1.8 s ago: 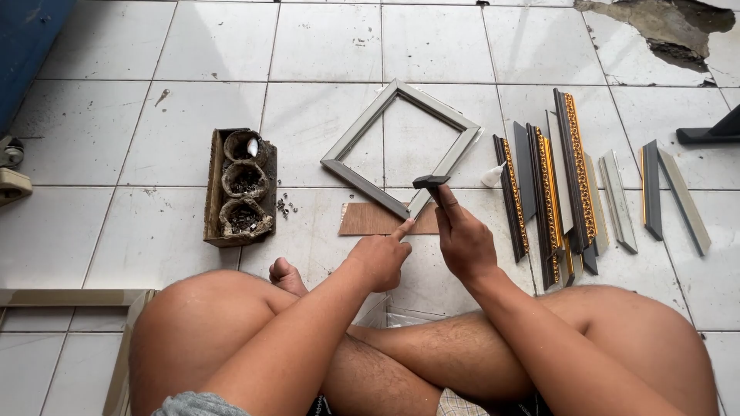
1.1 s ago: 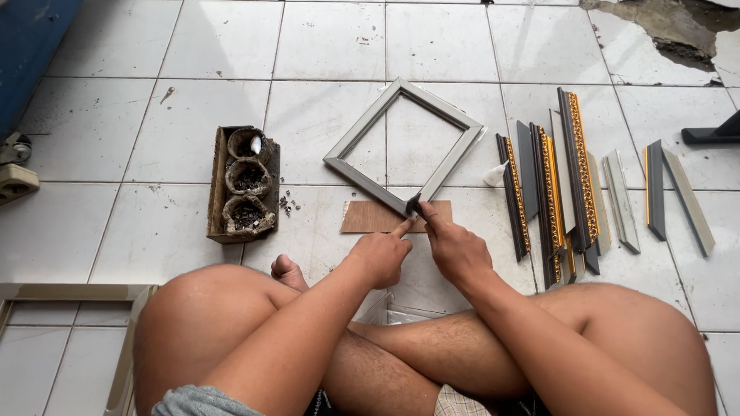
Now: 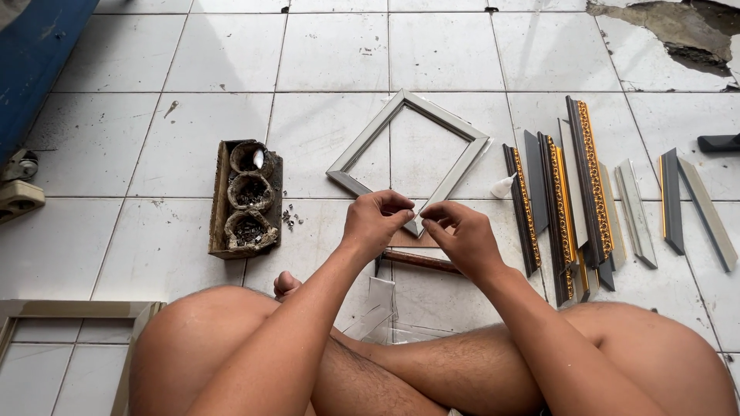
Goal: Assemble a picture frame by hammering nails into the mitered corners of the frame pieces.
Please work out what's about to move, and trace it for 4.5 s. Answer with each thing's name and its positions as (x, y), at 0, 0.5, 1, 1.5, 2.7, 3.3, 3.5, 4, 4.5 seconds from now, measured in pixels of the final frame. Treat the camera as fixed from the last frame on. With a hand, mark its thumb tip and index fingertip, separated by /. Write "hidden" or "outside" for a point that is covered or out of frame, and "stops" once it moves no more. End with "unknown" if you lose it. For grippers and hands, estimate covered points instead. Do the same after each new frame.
small wooden-handled hammer: (425, 262) (425, 262) (425, 262) (425, 262) (425, 262) (438, 258) (459, 245) (459, 254) (454, 249)
left hand: (411, 214)/(415, 206) (410, 212)/(415, 205) (409, 218)/(420, 208) (384, 253)/(406, 230) (389, 255)/(407, 231) (376, 210)/(375, 209) (389, 226)/(386, 225) (422, 276)/(419, 242) (418, 280)/(422, 239)
right hand: (424, 224)/(420, 214) (420, 221)/(416, 214) (422, 214)/(418, 209) (426, 225)/(422, 218) (428, 224)/(425, 216) (421, 257)/(420, 244) (451, 242)/(453, 231) (455, 250)/(453, 243) (454, 247)/(445, 224)

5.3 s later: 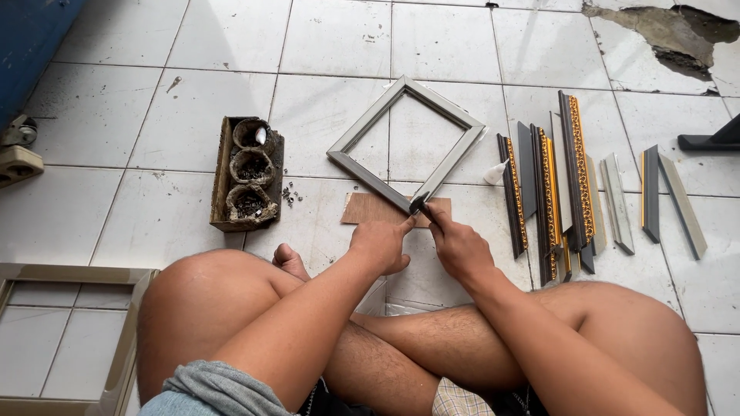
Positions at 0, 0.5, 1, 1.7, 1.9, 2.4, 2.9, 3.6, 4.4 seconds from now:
gray picture frame: (405, 144) (405, 144) (405, 144) (405, 144) (405, 144) (405, 144) (404, 147) (394, 141) (426, 127)
small wooden-handled hammer: (438, 224) (449, 207) (438, 223) (440, 215) (442, 214) (449, 217) (431, 251) stops
left hand: (405, 257)/(415, 219) (406, 257)/(413, 223) (405, 256)/(413, 222) (405, 258)/(412, 222) (406, 258)/(412, 223) (401, 239)/(409, 215) (381, 203)/(382, 201) (407, 185)/(391, 199) (346, 146)/(355, 161)
right hand: (436, 226)/(429, 209) (443, 210)/(443, 187) (436, 223)/(429, 207) (434, 216)/(430, 204) (438, 214)/(434, 205) (443, 220)/(448, 225) (413, 226)/(414, 214) (401, 207)/(400, 187) (496, 145)/(472, 143)

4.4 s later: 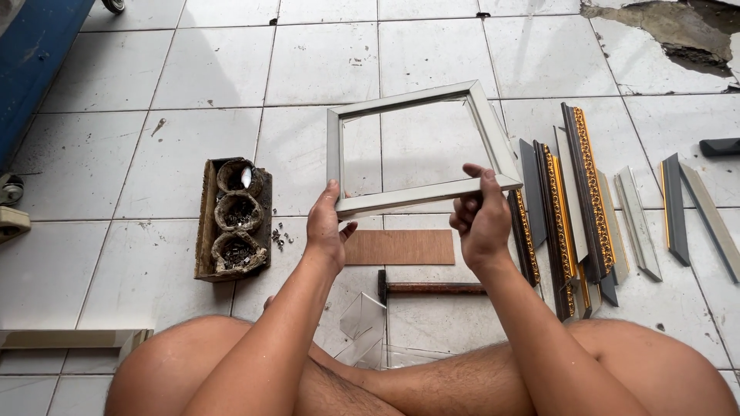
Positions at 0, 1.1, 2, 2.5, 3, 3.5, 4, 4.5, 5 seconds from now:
gray picture frame: (419, 150) (357, 169) (367, 169) (365, 167) (366, 166) (367, 166) (392, 167) (392, 167) (392, 153)
left hand: (335, 181)/(346, 194) (346, 196)/(346, 201) (396, 226)/(372, 210) (382, 233)/(366, 209) (381, 230)/(365, 207) (380, 225)/(369, 210) (383, 236)/(385, 231) (380, 260)/(378, 241) (380, 242)/(383, 239)
right hand: (490, 172)/(464, 170) (412, 223)/(409, 224) (407, 220)/(407, 223) (403, 221)/(408, 221) (421, 206)/(428, 207) (408, 216)/(408, 230) (413, 228)/(413, 242) (423, 232)/(425, 237) (423, 231)/(421, 241)

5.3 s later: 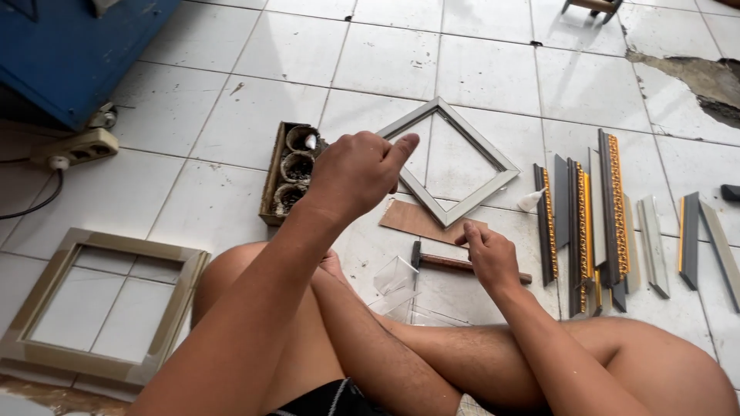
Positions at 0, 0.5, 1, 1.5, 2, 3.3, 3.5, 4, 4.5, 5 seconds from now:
left hand: (409, 131)/(392, 186) (320, 120)/(336, 124) (343, 108)/(357, 112) (432, 165)/(428, 163) (459, 265)/(455, 249) stops
right hand: (469, 223)/(458, 242) (388, 226)/(392, 227) (373, 195)/(374, 197) (428, 207)/(437, 203) (501, 221)/(501, 213) (465, 215)/(463, 193) stops

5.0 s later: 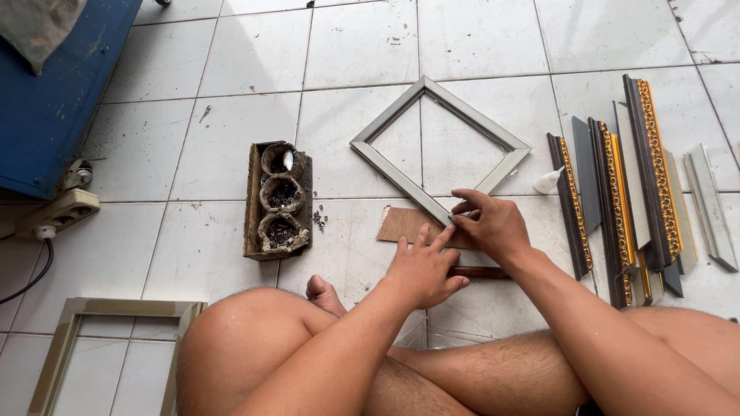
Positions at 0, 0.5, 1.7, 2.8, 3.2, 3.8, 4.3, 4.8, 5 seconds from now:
small wooden-handled hammer: (480, 273) (480, 273) (500, 237) (474, 231) (488, 216) (481, 230) (476, 241) (480, 228) (474, 238)
left hand: (463, 279)/(454, 258) (447, 266)/(443, 263) (458, 275)/(450, 242) (460, 294)/(437, 274) stops
right hand: (458, 219)/(456, 195) (451, 259)/(454, 244) (492, 240)/(489, 226) (474, 232)/(463, 204) (483, 220)/(478, 185) (476, 231)/(466, 202) (473, 241)/(463, 215) (476, 228)/(467, 198) (473, 237)/(459, 213)

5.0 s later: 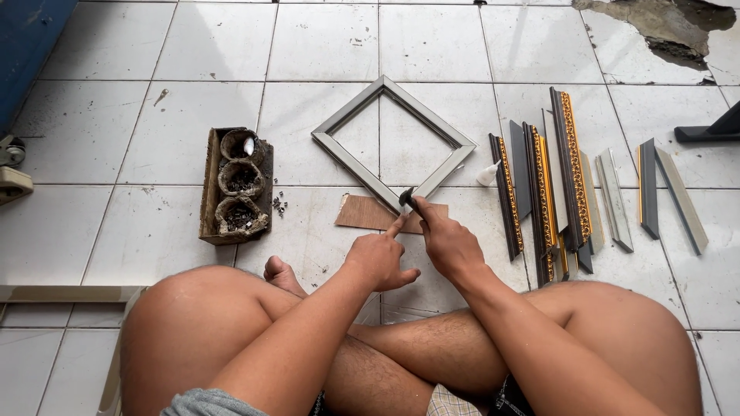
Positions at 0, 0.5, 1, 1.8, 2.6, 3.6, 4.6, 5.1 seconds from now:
small wooden-handled hammer: (428, 221) (428, 221) (444, 239) (436, 248) (449, 261) stops
left hand: (414, 274)/(395, 259) (411, 274)/(394, 259) (385, 190)/(381, 207) (345, 137)/(391, 157) (354, 114)/(404, 120) (417, 265)/(415, 253) (423, 267)/(408, 247) (423, 268)/(407, 247)
right hand: (427, 220)/(415, 199) (426, 221)/(418, 202) (427, 239)/(427, 228) (387, 231)/(405, 244) (315, 198)/(313, 192) (454, 201)/(451, 191) (412, 207)/(410, 183) (411, 207)/(410, 183)

